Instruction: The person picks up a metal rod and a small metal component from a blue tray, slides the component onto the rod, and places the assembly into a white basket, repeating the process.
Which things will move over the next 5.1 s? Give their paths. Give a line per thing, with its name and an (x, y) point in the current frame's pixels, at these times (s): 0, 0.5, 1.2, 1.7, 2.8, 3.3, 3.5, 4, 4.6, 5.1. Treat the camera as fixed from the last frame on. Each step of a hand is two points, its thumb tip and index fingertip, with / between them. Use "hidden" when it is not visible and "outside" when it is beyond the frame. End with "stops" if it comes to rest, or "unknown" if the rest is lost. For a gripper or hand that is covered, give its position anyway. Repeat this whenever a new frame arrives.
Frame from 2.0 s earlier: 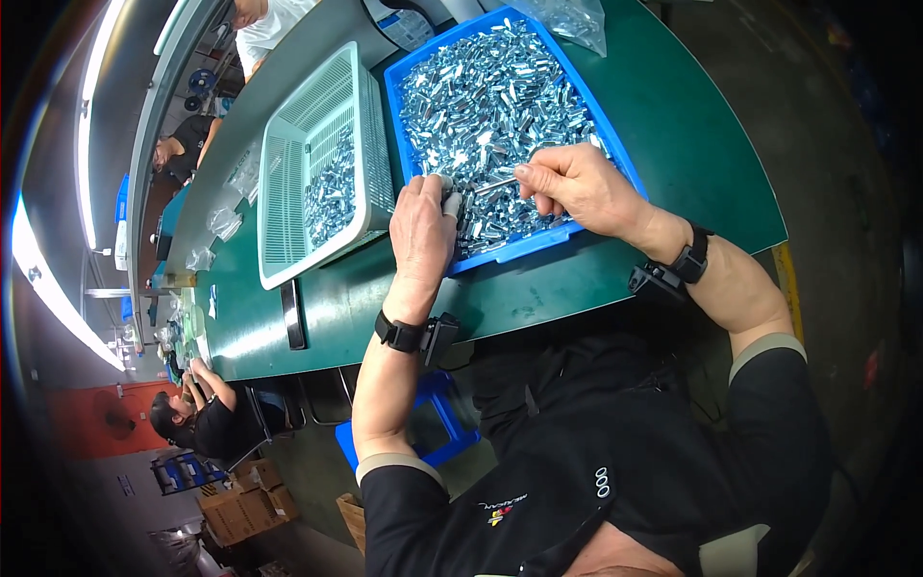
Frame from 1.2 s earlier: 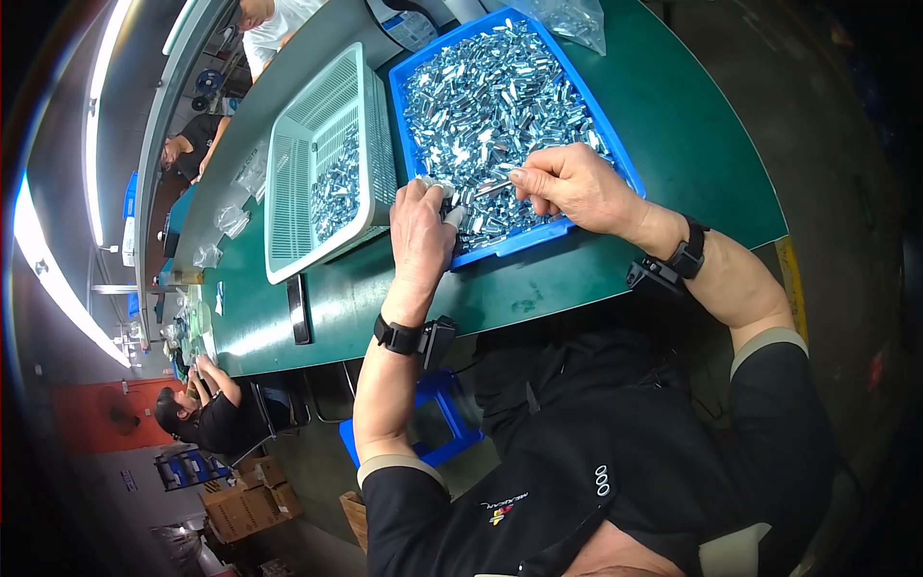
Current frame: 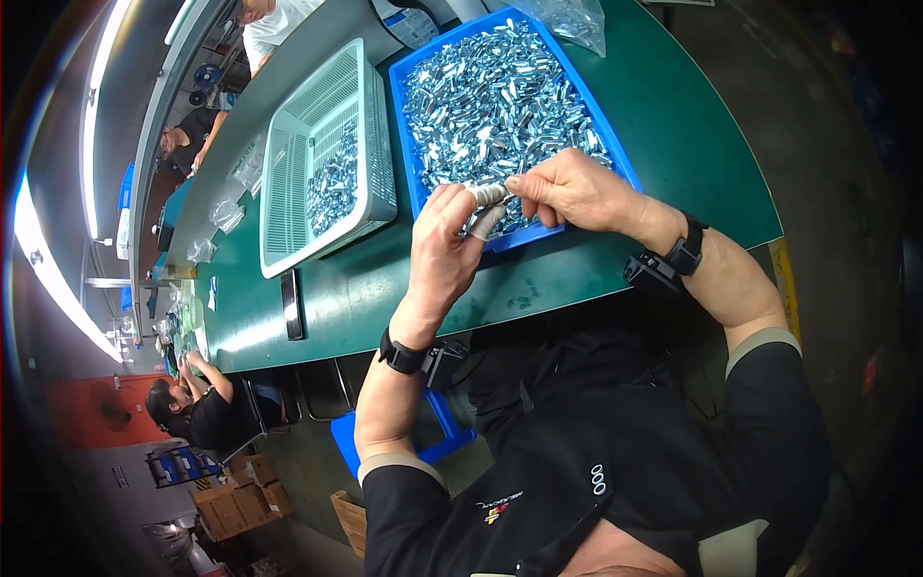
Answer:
thin metal rod: (505, 198) (505, 159) (491, 202) (498, 170) (507, 195) (516, 151) (516, 138) (507, 184) (510, 180) (522, 200)
small metal sleeve: hidden hidden hidden (473, 180) (484, 203) hidden hidden hidden hidden hidden
small metal sleeve: hidden hidden hidden hidden hidden hidden hidden hidden (488, 198) (503, 209)
left hand: (499, 214)/(491, 200) (389, 184)/(374, 167) (458, 191)/(449, 171) (465, 189)/(460, 179) (497, 203)/(495, 191) (343, 180)/(326, 168) (411, 177)/(399, 158) (466, 208)/(445, 201) (497, 204)/(491, 191) (513, 213)/(511, 200)
right hand: (508, 190)/(532, 218) (528, 145)/(532, 171) (512, 183)/(522, 201) (522, 159)/(526, 173) (519, 183)/(527, 195) (540, 126)/(548, 161) (541, 115)/(550, 153) (529, 166)/(536, 185) (529, 168)/(533, 180) (527, 198)/(544, 214)

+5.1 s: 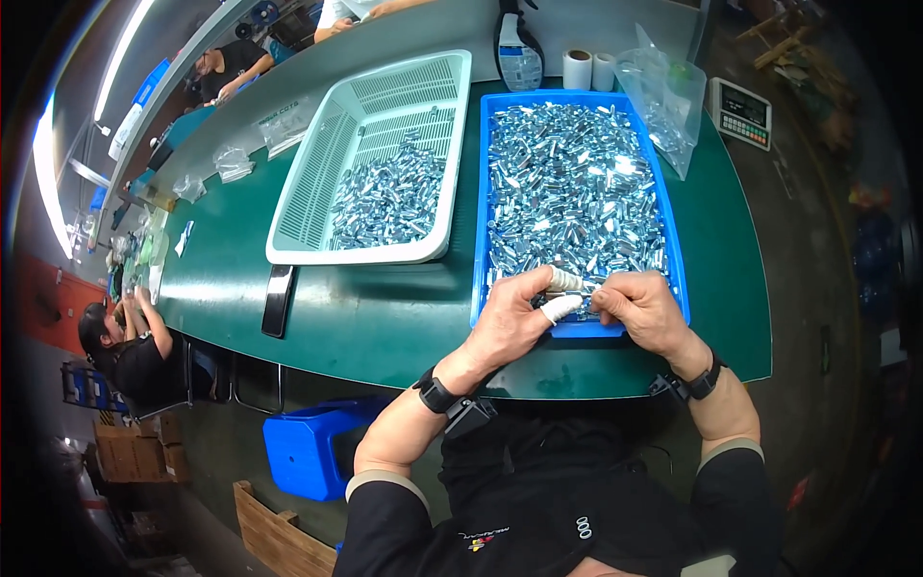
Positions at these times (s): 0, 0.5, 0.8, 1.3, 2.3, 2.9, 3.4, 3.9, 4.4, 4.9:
thin metal rod: (587, 293) (593, 290) (592, 261) (599, 268) (596, 284) (584, 270) (589, 292) (595, 277) (588, 274) (591, 284)
small metal sleeve: hidden hidden hidden hidden hidden (547, 274) (563, 295) (564, 283) (556, 281) (561, 291)
left hand: (575, 303)/(574, 288) (575, 302)/(574, 284) (417, 214)/(407, 194) (511, 255)/(510, 250) (513, 261)/(510, 253) (538, 283)/(546, 267) (571, 301)/(577, 288) (574, 293)/(576, 275) (558, 291)/(554, 280) (564, 300)/(556, 289)
right hand: (595, 294)/(599, 312) (605, 290)/(605, 296) (620, 254)/(612, 274) (629, 259)/(623, 279) (619, 275)/(616, 292) (612, 266)/(606, 275) (596, 293)/(598, 311) (608, 272)/(608, 275) (599, 270)/(602, 282) (601, 282)/(604, 291)

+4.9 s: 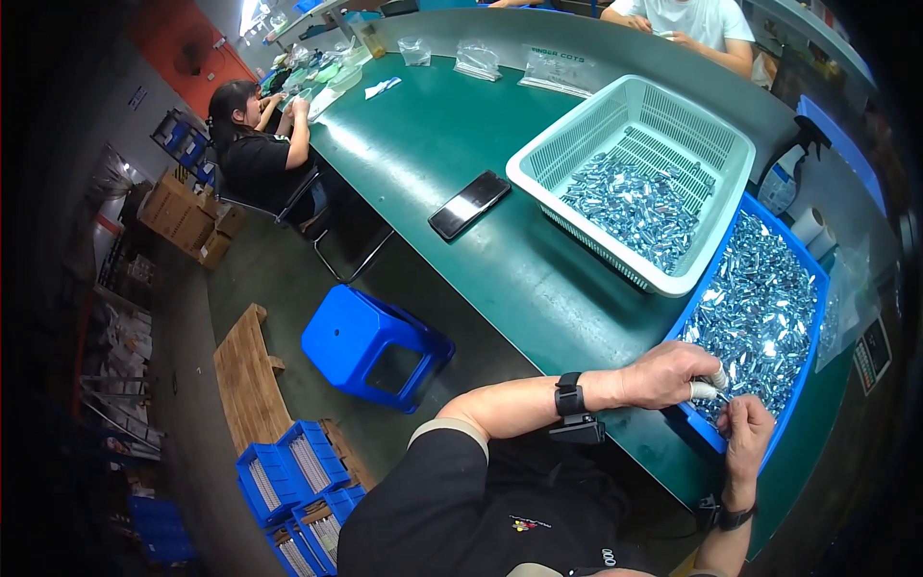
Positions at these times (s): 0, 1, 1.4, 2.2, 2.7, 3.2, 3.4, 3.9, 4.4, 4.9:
thin metal rod: (724, 398) (733, 371) (736, 369) (734, 369) (726, 373) (726, 391) (725, 390) (742, 369) (734, 368) (727, 371)
small metal sleeve: hidden hidden (703, 337) (699, 342) (706, 358) (719, 385) (720, 387) hidden hidden hidden
left hand: (711, 397)/(712, 384) (698, 319)/(710, 308) (693, 336)/(706, 328) (693, 355)/(706, 341) (702, 372)/(709, 355) (715, 396)/(725, 381) (715, 395)/(722, 383) (700, 331)/(714, 317) (699, 348)/(705, 336) (710, 358)/(718, 346)
right hand: (732, 402)/(727, 410) (750, 385)/(739, 393) (752, 383)/(741, 390) (750, 382)/(740, 390) (741, 383)/(733, 387) (740, 386)/(722, 403) (742, 387)/(722, 405) (764, 380)/(744, 390) (754, 380)/(738, 387) (743, 385)/(731, 394)

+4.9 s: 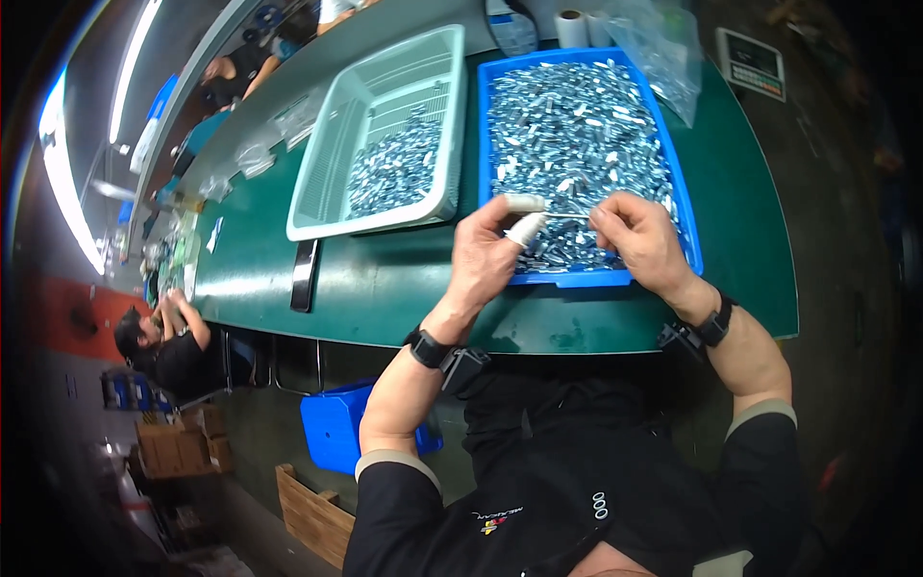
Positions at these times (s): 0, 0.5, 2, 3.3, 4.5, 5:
thin metal rod: (568, 216) (587, 232) (597, 217) (588, 212) (588, 230) (582, 196)
small metal sleeve: (537, 213) (561, 233) (564, 226) hidden hidden hidden
left hand: (541, 222)/(540, 205) (575, 238)/(577, 226) (573, 237)/(565, 222) (552, 207)/(552, 194) (571, 240)/(567, 227) (413, 173)/(402, 148)
right hand: (595, 212)/(596, 230) (596, 226)/(601, 256) (612, 204)/(615, 230) (616, 199)/(614, 225) (597, 220)/(598, 239) (610, 188)/(604, 209)

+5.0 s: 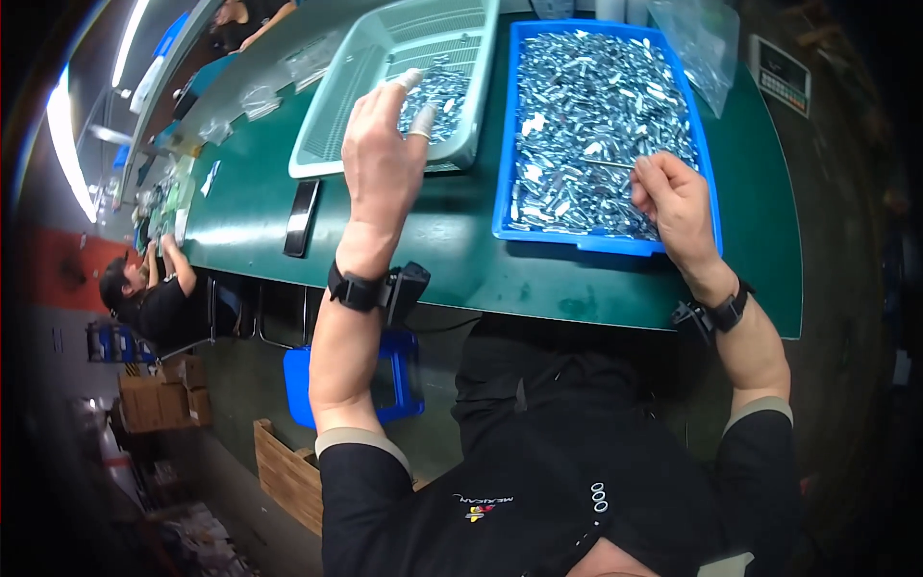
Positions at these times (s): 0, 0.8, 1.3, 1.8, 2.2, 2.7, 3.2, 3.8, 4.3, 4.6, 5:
thin metal rod: (610, 163) (609, 176) (623, 185) (624, 187) (617, 186) (611, 177) (615, 163) (606, 175) (616, 170) (622, 166) (624, 163)
left hand: (437, 114)/(430, 86) (581, 188)/(571, 176) (602, 201)/(590, 194) (604, 203)/(592, 188) (601, 201)/(590, 188) (486, 160)/(480, 154) (566, 164)/(565, 145) (568, 169)/(572, 152) (586, 159)/(584, 142) (594, 167)/(590, 157) (590, 169)/(588, 163)
right hand: (640, 160)/(631, 180) (640, 170)/(636, 182) (631, 175)/(634, 199) (634, 173)/(631, 203) (628, 178)/(630, 196) (643, 160)/(642, 195) (652, 157)/(636, 187) (634, 168)/(631, 190) (642, 166)/(638, 183) (652, 157)/(648, 177) (656, 155)/(650, 175)

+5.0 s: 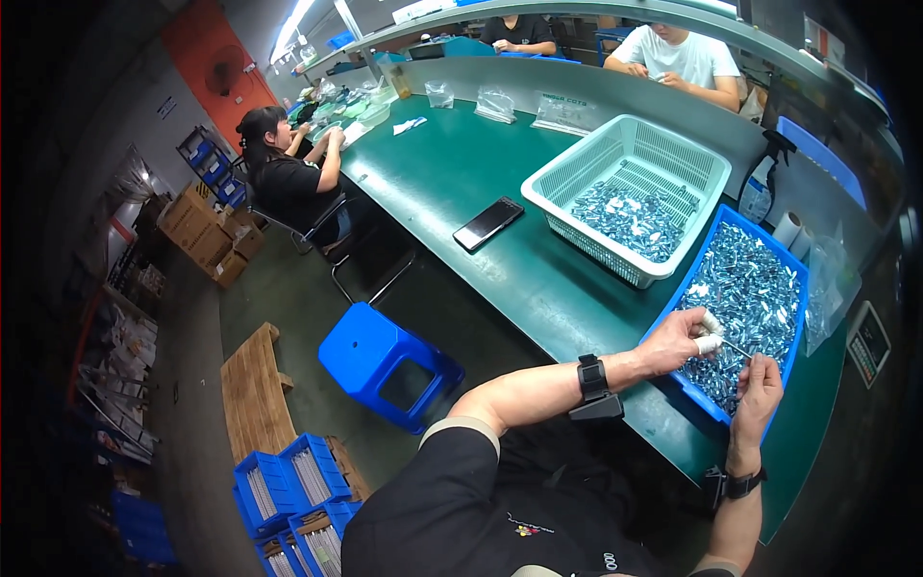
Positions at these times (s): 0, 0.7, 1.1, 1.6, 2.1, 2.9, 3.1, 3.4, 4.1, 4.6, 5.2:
thin metal rod: (737, 349) (725, 370) (745, 331) (738, 345) (732, 339) (720, 360) (726, 362) (744, 341) (721, 357) (728, 354) (728, 361)
small metal sleeve: (718, 335) (715, 360) hidden hidden hidden hidden hidden hidden hidden hidden hidden
left hand: (718, 339)/(718, 335) (717, 368)/(719, 360) (673, 223)/(676, 202) (714, 320)/(723, 307) (701, 315)/(705, 305) (708, 361)/(715, 351) (706, 353)/(711, 342) (691, 275)/(701, 258) (715, 328)/(719, 317) (714, 335)/(710, 331) (711, 360)/(709, 350)
right hand: (760, 355)/(747, 367) (736, 367)/(724, 387) (763, 345)/(746, 354) (754, 357)/(739, 367) (750, 353)/(735, 364) (730, 356)/(716, 374) (746, 365)/(731, 378) (761, 350)/(745, 364) (742, 360)/(733, 372) (749, 358)/(739, 367) (749, 358)/(737, 375)

